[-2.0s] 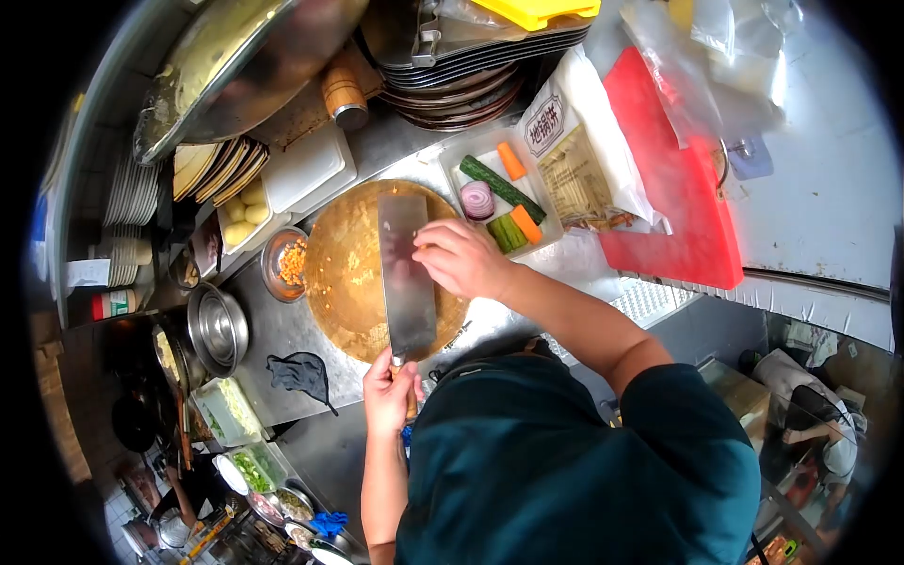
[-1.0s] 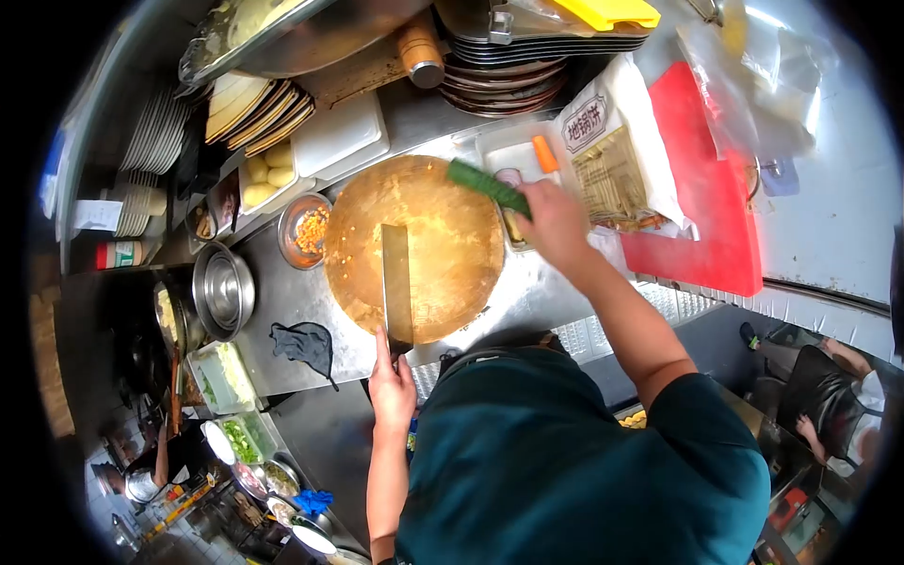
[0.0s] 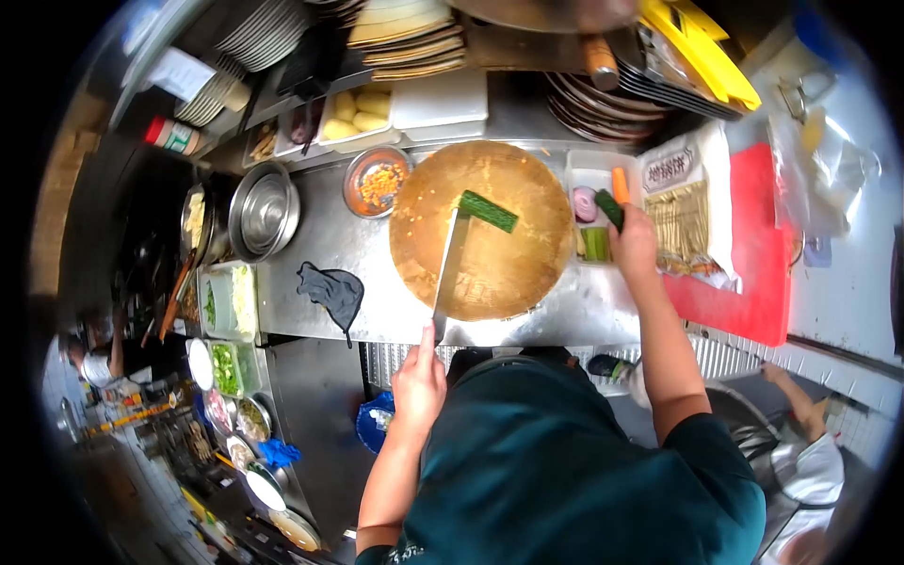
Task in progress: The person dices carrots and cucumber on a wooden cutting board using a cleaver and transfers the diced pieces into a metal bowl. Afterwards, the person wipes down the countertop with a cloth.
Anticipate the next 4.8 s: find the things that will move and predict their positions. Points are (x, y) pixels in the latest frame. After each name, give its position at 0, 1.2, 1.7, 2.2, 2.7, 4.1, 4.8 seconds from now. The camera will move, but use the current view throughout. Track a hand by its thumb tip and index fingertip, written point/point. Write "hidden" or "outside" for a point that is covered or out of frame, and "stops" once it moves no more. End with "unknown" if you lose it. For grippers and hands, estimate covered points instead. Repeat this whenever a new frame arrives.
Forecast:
cleaver with wooden handle: (449, 271) (379, 303) (395, 289) (408, 272) (394, 279) (372, 309) (407, 254)
left hand: (433, 357)/(427, 319) (401, 362)/(373, 336) (408, 343)/(384, 319) (418, 326)/(395, 301) (410, 336)/(383, 310) (397, 362)/(366, 343) (413, 313)/(392, 281)
right hand: (612, 225)/(622, 207) (466, 209)/(459, 190) (436, 206)/(426, 198) (423, 233)/(418, 205) (424, 225)/(420, 211) (395, 195)/(393, 191) (521, 153)/(512, 147)

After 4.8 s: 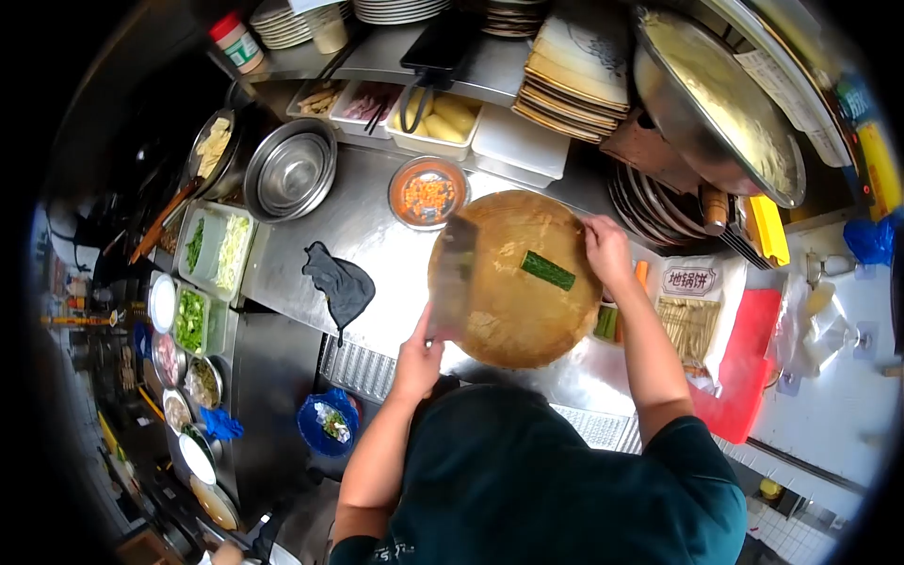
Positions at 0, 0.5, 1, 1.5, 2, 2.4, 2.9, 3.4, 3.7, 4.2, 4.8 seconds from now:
cleaver with wooden handle: (452, 282) (424, 295) (486, 301) (523, 337) (532, 324) (531, 315) (473, 292) (483, 298) (480, 313) (483, 311) (490, 296)
cut cucumber section: (548, 270) (560, 271) (520, 324) (518, 318) (515, 316) (500, 304) stops
halved cucumber piece: hidden hidden hidden hidden hidden (513, 326) (574, 292) (625, 261) stops
left hand: (439, 342)/(428, 304) (412, 367)/(404, 325) (442, 372)/(457, 330) (451, 404)/(494, 363) (474, 385)/(513, 340) (460, 372)/(499, 337) (439, 365)/(440, 324) (439, 369)/(454, 328) (443, 369)/(445, 325) (445, 361)/(449, 316) (454, 341)/(455, 296)
right hand: (590, 230)/(584, 221) (571, 285)/(574, 264) (535, 331)/(526, 318) (525, 340)/(525, 323) (525, 337)/(525, 323) (528, 340)/(524, 326) (630, 304)/(640, 296) (537, 326)/(539, 318) (511, 321)/(513, 310) stops

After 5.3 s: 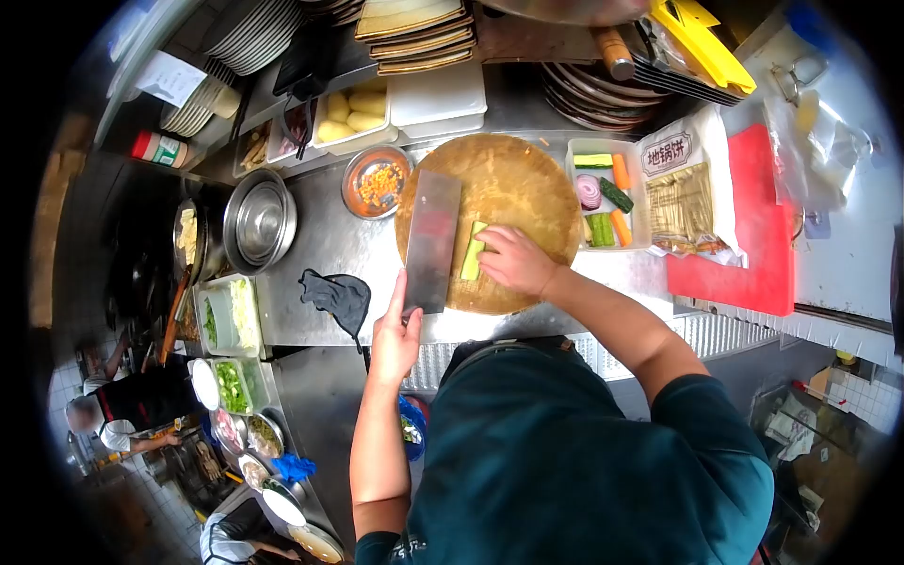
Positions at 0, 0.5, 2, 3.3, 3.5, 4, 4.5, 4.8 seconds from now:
cleaver with wooden handle: (431, 246) (411, 278) (439, 273) (442, 200) stops
cut cucumber section: (475, 250) (470, 268) (473, 271) (490, 242) (472, 262) (425, 314) (450, 283) (456, 279)
left hand: (419, 316)/(400, 271) (418, 340)/(388, 306) (440, 323)/(412, 291) (436, 270)/(424, 245) (384, 315)/(388, 288) (346, 458)/(347, 453) (391, 333)/(371, 307) (427, 278)/(427, 243)
right hand: (488, 269)/(483, 260) (477, 282)/(482, 265) (475, 292)/(474, 281) (483, 246)/(479, 238) (399, 328)/(382, 302) (429, 308)/(409, 297) (491, 286)/(468, 280) (476, 294)/(459, 287)

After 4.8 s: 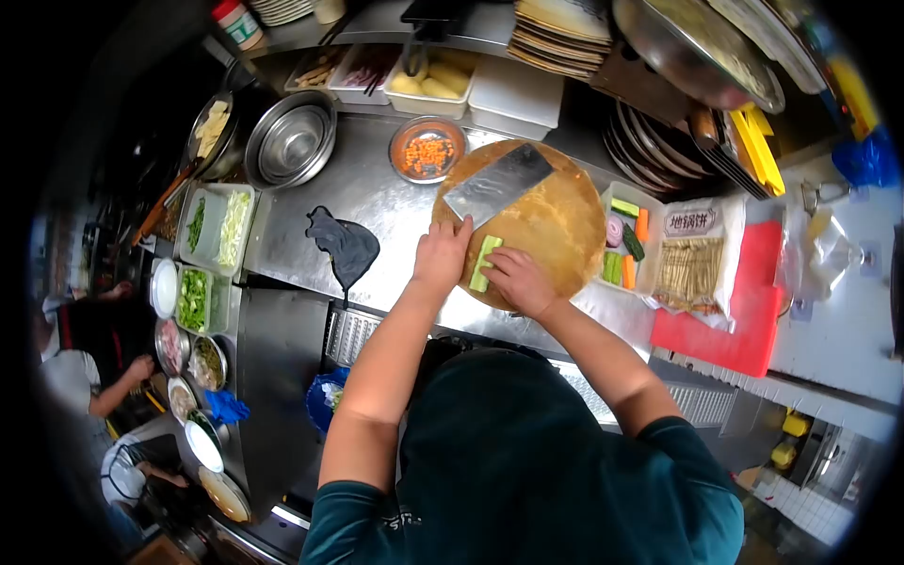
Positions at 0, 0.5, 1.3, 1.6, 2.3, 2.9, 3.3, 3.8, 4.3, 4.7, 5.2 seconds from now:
cleaver with wooden handle: (496, 188) (455, 243) (476, 274) (481, 259) (486, 258) (489, 258) (492, 262) (483, 253) (487, 255) (467, 250) (465, 263)
left hand: (456, 253)/(468, 220) (432, 323)/(430, 292) (435, 352)/(456, 303) (437, 342)/(457, 292) (440, 345)/(460, 296) (445, 343)/(466, 293) (446, 348)/(467, 298) (450, 331)/(457, 284) (445, 333)/(460, 289) (433, 331)/(435, 288) (439, 332)/(439, 294)
right hand: (497, 284)/(484, 271) (498, 274)/(489, 260) (495, 275)/(484, 262) (497, 275)/(487, 260) (499, 277)/(490, 264) (503, 280)/(495, 269) (504, 277)/(497, 267) (503, 278)/(497, 268) (510, 260)/(512, 261) (510, 254)/(523, 245) (493, 263)/(509, 235)

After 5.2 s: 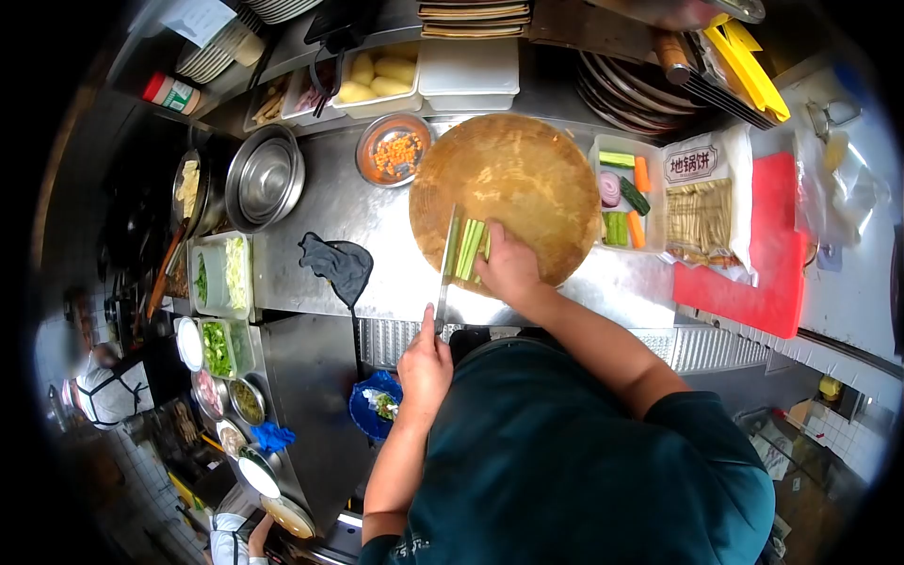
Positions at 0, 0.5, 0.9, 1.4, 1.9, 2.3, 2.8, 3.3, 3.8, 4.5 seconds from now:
cleaver with wooden handle: (448, 264) (422, 244) (417, 232) (409, 243) (452, 242) (459, 239) (469, 248) (473, 243) (478, 238) (482, 242)
cut cucumber section: (469, 250) (469, 250) (469, 250) (468, 243) (484, 227) (486, 227) (479, 223) (482, 222) (482, 224) (501, 227)
thin cucumber strip: (486, 247) (604, 468) (623, 532) hidden hidden hidden hidden hidden hidden hidden
left hand: (436, 340)/(427, 303) (420, 316)/(405, 280) (416, 307)/(401, 271) (397, 318)/(387, 282) (425, 326)/(424, 282) (437, 331)/(439, 283) (448, 338)/(452, 288) (451, 336)/(456, 283) (457, 328)/(460, 277) (457, 338)/(460, 287)
right hand: (480, 255)/(491, 222) (589, 415)/(613, 414) (601, 482)/(592, 475) (459, 261)/(477, 235) (507, 240)/(496, 225) (506, 242)/(501, 231) (495, 235)/(496, 233) (497, 233)/(497, 232) (501, 238)/(500, 236) (527, 245)/(527, 240)

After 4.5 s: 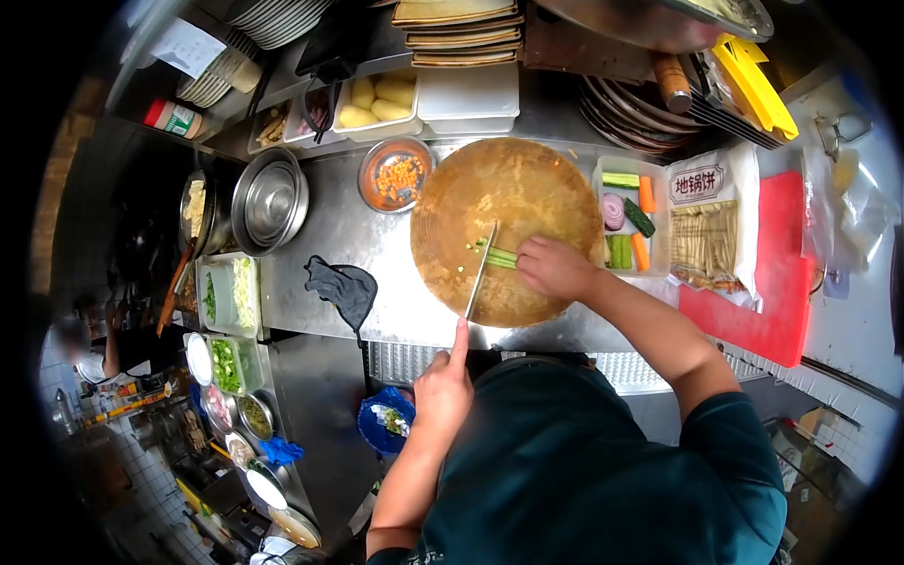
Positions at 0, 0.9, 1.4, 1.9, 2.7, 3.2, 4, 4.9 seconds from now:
cleaver with wooden handle: (480, 274) (499, 277) (505, 279) (505, 277) (516, 276) (518, 280) (498, 316) (431, 295)
left hand: (456, 369)/(458, 320) (475, 368)/(479, 321) (478, 373)/(484, 323) (481, 368)/(487, 320) (490, 368)/(496, 321) (491, 373)/(495, 324) (479, 378)/(495, 340) (432, 355)/(408, 328)
right hand: (527, 275)/(527, 270) (529, 277)/(528, 273) (528, 276)/(529, 274) (528, 276)/(528, 273) (539, 281)/(538, 276) (545, 282)/(541, 276) (535, 313)/(518, 277) (488, 271)/(496, 229)

